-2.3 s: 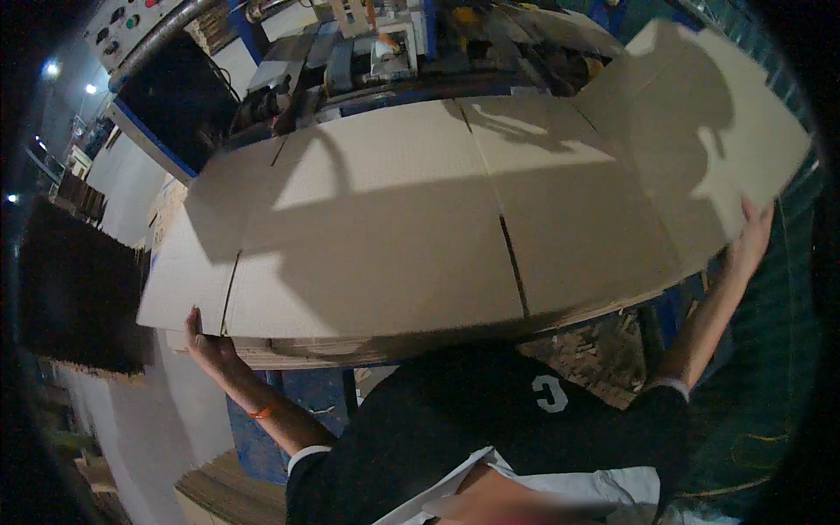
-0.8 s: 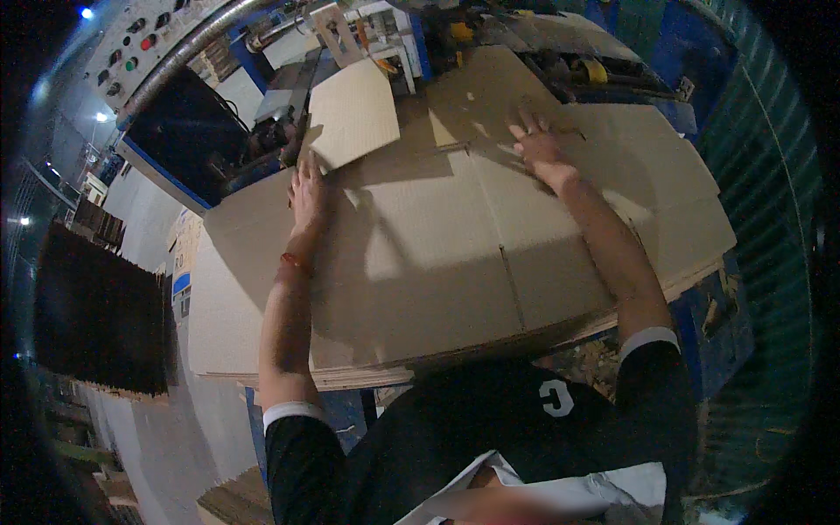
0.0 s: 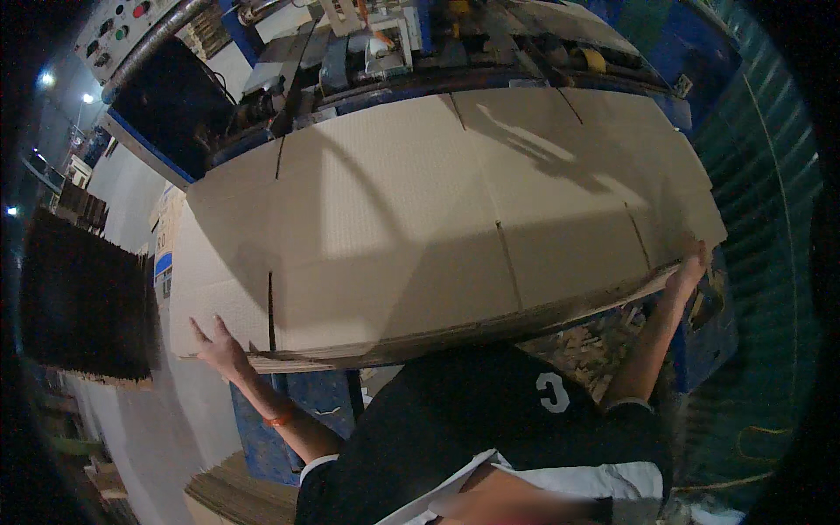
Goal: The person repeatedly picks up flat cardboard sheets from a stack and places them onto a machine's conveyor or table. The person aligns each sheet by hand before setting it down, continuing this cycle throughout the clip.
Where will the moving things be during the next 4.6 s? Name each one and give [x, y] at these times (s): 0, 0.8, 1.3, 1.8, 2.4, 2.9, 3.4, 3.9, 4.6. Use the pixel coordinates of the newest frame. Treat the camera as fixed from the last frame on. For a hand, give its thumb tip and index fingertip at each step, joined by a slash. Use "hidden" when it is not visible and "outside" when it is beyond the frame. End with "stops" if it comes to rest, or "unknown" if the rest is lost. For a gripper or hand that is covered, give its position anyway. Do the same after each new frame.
flat cardboard sheet: [446, 217] [450, 239] [446, 201] [420, 110] [343, 50] hidden hidden hidden hidden
flat cardboard sheet: hidden [224, 260] [224, 260] [224, 260] [470, 206] [454, 200] [434, 236] [441, 207] [433, 148]
left hand: [215, 313]/[187, 323] [293, 351]/[284, 323] [329, 313]/[348, 279] [322, 164]/[321, 124] [212, 319]/[190, 327] [175, 319]/[158, 340] [232, 339]/[223, 325] [333, 319]/[350, 292] [327, 241]/[321, 196]
right hand: [692, 239]/[695, 233] [601, 324]/[590, 317] [587, 280]/[582, 250] [550, 152]/[551, 134] [672, 243]/[687, 237] [728, 193]/[732, 189] [640, 309]/[645, 291] [581, 306]/[569, 281] [548, 221]/[542, 179]

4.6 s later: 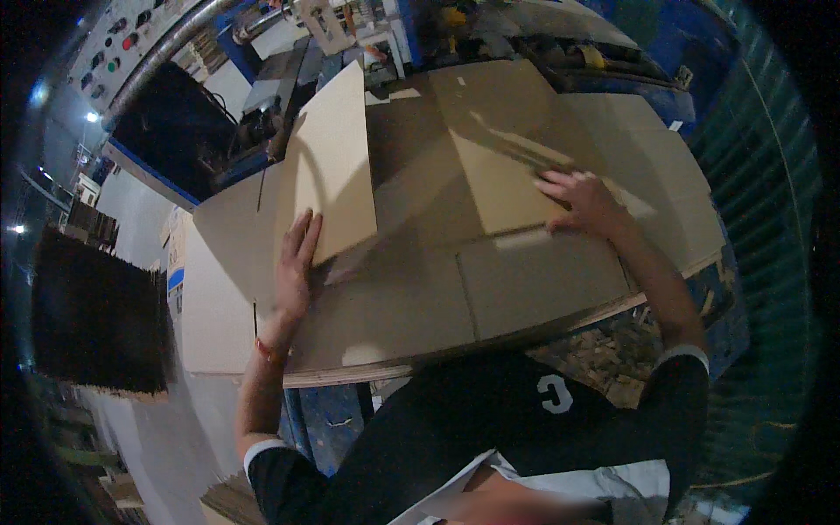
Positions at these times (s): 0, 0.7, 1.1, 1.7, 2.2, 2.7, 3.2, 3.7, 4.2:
flat cardboard sheet: [427, 164] [428, 57] hidden hidden hidden hidden hidden hidden hidden
flat cardboard sheet: [440, 276] [440, 276] [451, 215] [442, 261] [441, 232] [416, 130] [396, 61] hidden hidden
flat cardboard sheet: hidden hidden hidden hidden [422, 235] [422, 235] [422, 235] [412, 235] [422, 252]
left hand: [329, 259]/[320, 217] [231, 291]/[198, 287] [214, 333]/[192, 338] [243, 366]/[232, 350] [317, 346]/[331, 320] [313, 214]/[310, 175] [214, 329]/[192, 347] [205, 338]/[193, 342] [193, 354]/[190, 343]
right hand: [549, 230]/[542, 186] [622, 220]/[647, 196] [680, 232]/[699, 228] [672, 322]/[692, 306] [564, 327]/[549, 309] [532, 180]/[527, 140] [666, 242]/[686, 223] [723, 225]/[728, 213] [731, 268]/[751, 246]

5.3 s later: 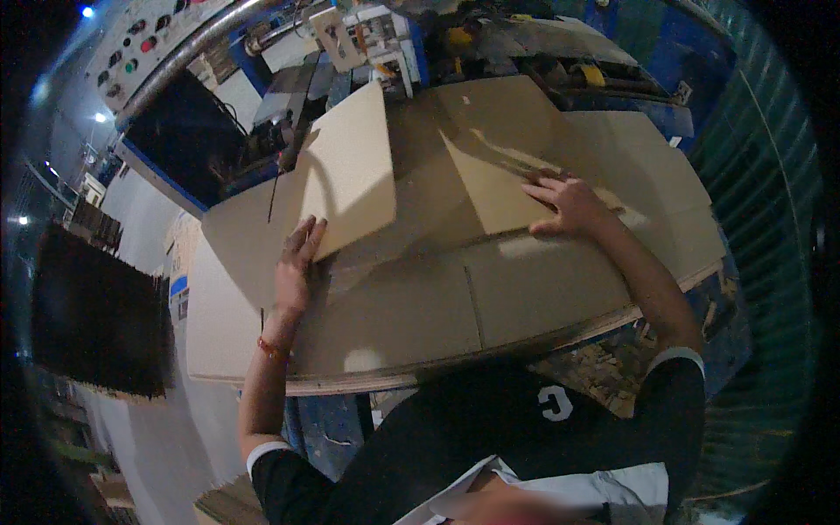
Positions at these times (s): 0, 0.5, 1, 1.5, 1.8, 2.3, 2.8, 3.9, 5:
flat cardboard sheet: [433, 171] [420, 118] [363, 75] hidden hidden hidden hidden hidden hidden
flat cardboard sheet: [446, 282] [446, 282] [449, 240] [446, 242] [450, 279] [445, 236] [423, 126] hidden hidden
flat cardboard sheet: hidden hidden hidden hidden [671, 230] [671, 230] [671, 230] [419, 253] [433, 196]
left hand: [329, 261]/[324, 222] [301, 227]/[280, 195] [207, 349]/[196, 351] [194, 340]/[196, 330] [259, 369]/[248, 349] [330, 339]/[339, 304] [336, 202]/[318, 163] [178, 339]/[181, 331] [335, 278]/[337, 242]
right hand: [537, 235]/[529, 187] [511, 217]/[503, 178] [661, 258]/[683, 245] [724, 229]/[735, 212] [605, 374]/[605, 353] [563, 323]/[550, 290] [520, 181]/[516, 149] [723, 228]/[730, 215] [545, 262]/[538, 210]

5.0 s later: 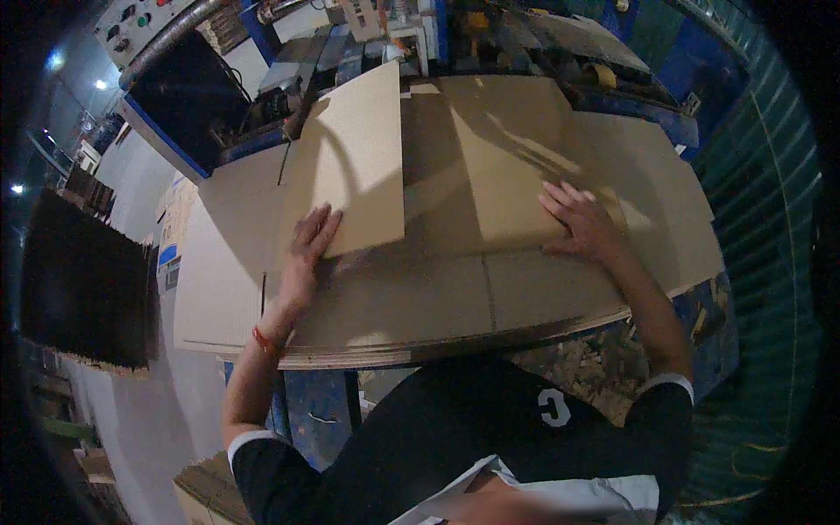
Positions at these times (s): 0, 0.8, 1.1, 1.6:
flat cardboard sheet: [446, 171] [378, 70] hidden hidden
flat cardboard sheet: [446, 282] [397, 245] [390, 236] [441, 246]
left hand: [334, 249]/[341, 211] [245, 306]/[208, 321] [195, 293]/[162, 302] [204, 335]/[183, 315]
right hand: [548, 250]/[544, 197] [673, 256]/[682, 248] [697, 243]/[711, 240] [697, 314]/[714, 298]

